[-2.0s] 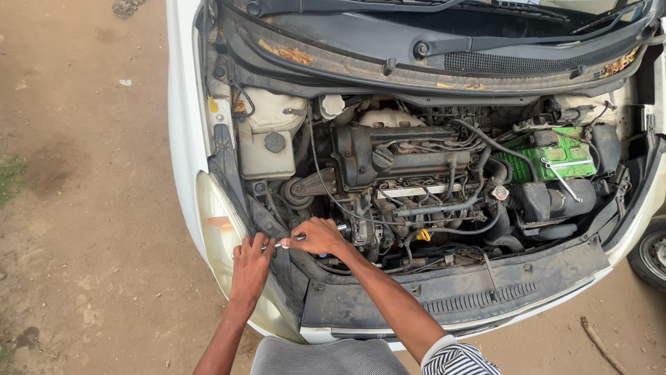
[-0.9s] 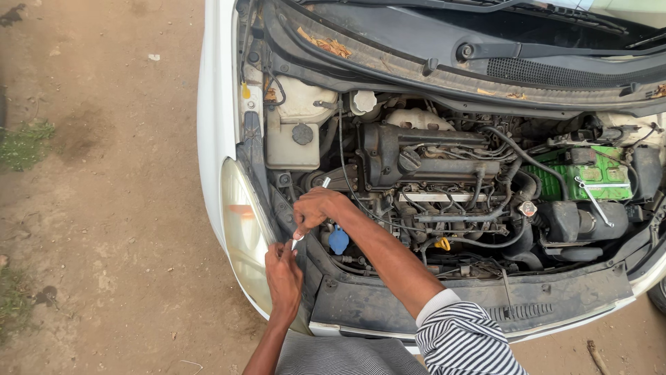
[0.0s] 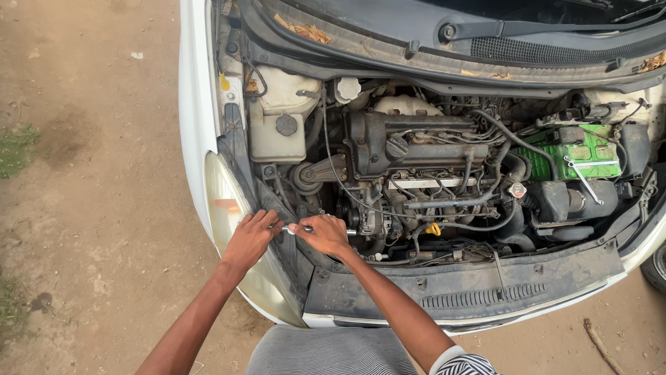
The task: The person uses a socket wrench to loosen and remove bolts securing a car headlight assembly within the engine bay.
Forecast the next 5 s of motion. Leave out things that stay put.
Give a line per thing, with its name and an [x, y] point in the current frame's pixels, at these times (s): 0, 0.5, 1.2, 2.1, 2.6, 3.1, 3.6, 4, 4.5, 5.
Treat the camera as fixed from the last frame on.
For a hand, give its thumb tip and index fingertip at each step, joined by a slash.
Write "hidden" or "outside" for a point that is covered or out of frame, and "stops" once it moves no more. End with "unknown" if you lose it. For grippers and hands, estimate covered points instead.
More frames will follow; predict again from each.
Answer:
left hand: [268, 233]/[279, 224] [275, 240]/[282, 225] [281, 237]/[276, 231] [295, 245]/[296, 256] [287, 243]/[291, 249] [247, 225]/[252, 217] [258, 217]/[254, 204] [256, 229]/[252, 221] [259, 252]/[254, 249] [278, 271]/[273, 280]
right hand: [288, 230]/[300, 227] [291, 232]/[303, 226] [291, 236]/[303, 225] [289, 207]/[312, 188] [287, 188]/[294, 196] [273, 194]/[282, 198] [258, 223]/[257, 214] [287, 226]/[303, 222] [297, 212]/[314, 219] [294, 214]/[299, 211]

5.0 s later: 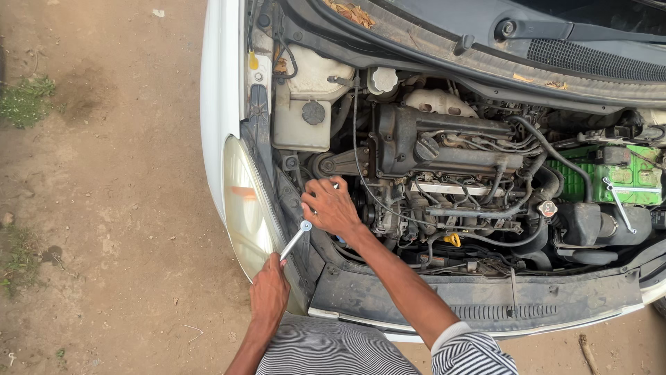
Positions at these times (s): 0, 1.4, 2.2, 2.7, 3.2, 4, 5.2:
left hand: [282, 262]/[276, 270] [359, 248]/[359, 246] [277, 247]/[270, 243] [280, 254]/[276, 253] [329, 258]/[321, 263] [272, 213]/[284, 206] [312, 254]/[309, 248]
right hand: [306, 207]/[311, 204] [277, 229]/[293, 229] [294, 217]/[303, 208] [302, 203]/[313, 207] [293, 207]/[298, 213] [304, 231]/[312, 231] [310, 219]/[303, 218]

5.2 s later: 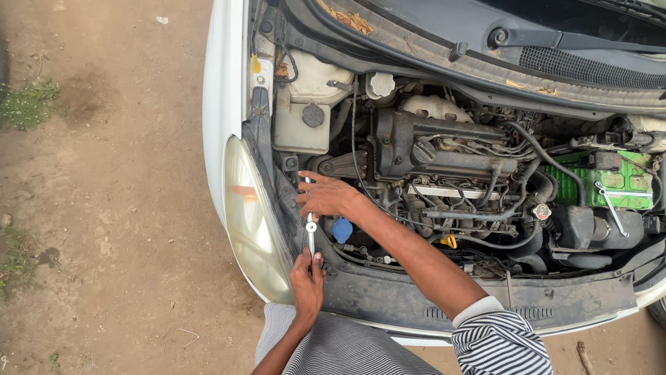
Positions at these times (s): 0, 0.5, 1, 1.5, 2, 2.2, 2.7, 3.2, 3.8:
chrome T-handle socket wrench: [311, 226] [311, 226] [312, 224] [309, 227] [302, 230] [300, 228] [309, 219] [300, 217] [288, 230]
left hand: [317, 255]/[315, 249] [332, 242]/[336, 244] [320, 253]/[323, 251] [286, 241]/[279, 232] [283, 207]/[299, 198] [299, 204]/[309, 177] [326, 200]/[336, 177] [317, 191]/[328, 172] [297, 202]/[299, 178]
right hand: [316, 220]/[309, 220] [305, 205]/[302, 193] [308, 225]/[322, 193] [307, 229]/[325, 220] [306, 229]/[305, 254] [303, 230]/[294, 254] [269, 238]/[271, 236] [306, 262]/[299, 273] [317, 260]/[317, 264]

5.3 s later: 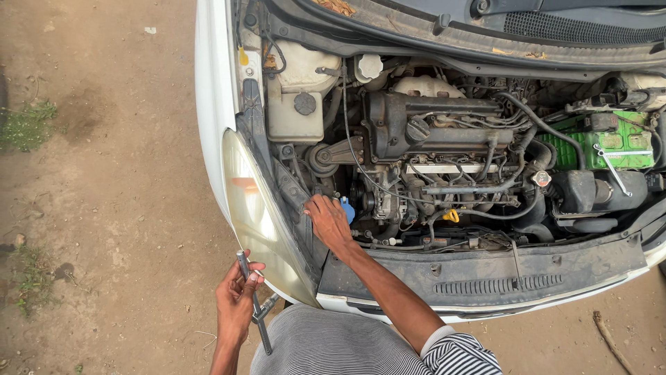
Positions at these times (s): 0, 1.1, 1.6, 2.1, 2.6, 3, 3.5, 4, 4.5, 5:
chrome T-handle socket wrench: [256, 306] [314, 222] [312, 218] [308, 211] [304, 211] [300, 209] [303, 212] [307, 217] [312, 214] [312, 209]
left hand: [256, 275]/[249, 253] [312, 171]/[305, 161] [308, 169]/[305, 169] [285, 179]/[271, 170] [279, 218]/[275, 200] [282, 233]/[273, 228] [293, 241]/[283, 239] [320, 256]/[316, 245] [309, 260]/[311, 252] [296, 247]/[291, 240]
right hand: [307, 212]/[308, 208] [313, 233]/[309, 247] [312, 229]/[309, 244] [314, 220]/[319, 228] [312, 213]/[321, 215] [311, 210]/[311, 204] [303, 199]/[309, 188] [301, 223]/[309, 206] [318, 218]/[299, 208] [312, 220]/[294, 216]

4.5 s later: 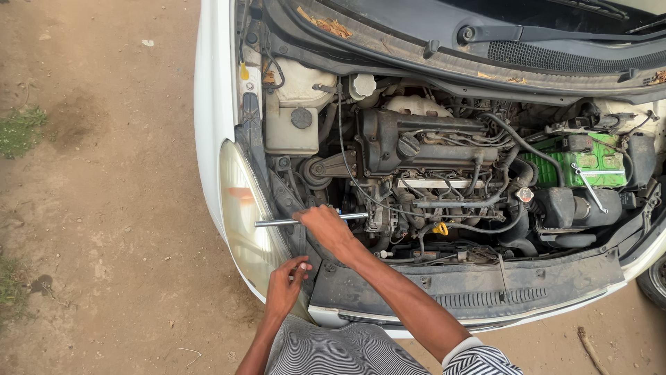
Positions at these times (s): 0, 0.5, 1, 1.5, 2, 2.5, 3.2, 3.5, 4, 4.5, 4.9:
left hand: [305, 265]/[307, 257] [293, 251]/[288, 245] [314, 255]/[306, 248] [291, 239]/[289, 230] [274, 242]/[266, 228] [310, 264]/[300, 256] [320, 258]/[322, 249] [303, 252]/[288, 236] [321, 254]/[318, 244] [299, 253]/[301, 245] [283, 236]/[283, 228]
right hand: [315, 223]/[296, 214] [309, 225]/[292, 221] [298, 225]/[307, 198] [302, 232]/[304, 206] [309, 219]/[285, 217] [307, 217]/[309, 200] [320, 228]/[294, 219] [305, 222]/[302, 227] [297, 228]/[309, 218] [304, 230]/[311, 216] [303, 234]/[306, 219]

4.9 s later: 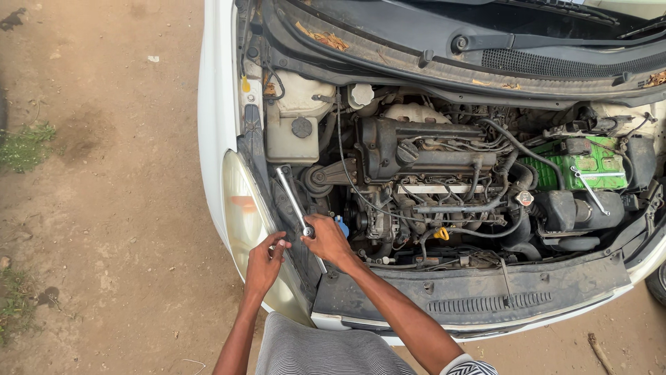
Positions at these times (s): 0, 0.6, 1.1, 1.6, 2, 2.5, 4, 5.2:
left hand: [283, 241]/[284, 233] [288, 252]/[288, 247] [327, 265]/[328, 258] [312, 270]/[314, 265] [307, 284]/[315, 277] [287, 268]/[298, 260] [348, 266]/[347, 265] [323, 255]/[321, 245]
right hand: [303, 239]/[306, 224] [303, 235]/[303, 237] [300, 235]/[304, 215] [311, 232]/[302, 235] [297, 241]/[289, 241] [300, 239]/[308, 219] [310, 232]/[297, 224] [300, 220]/[309, 220]

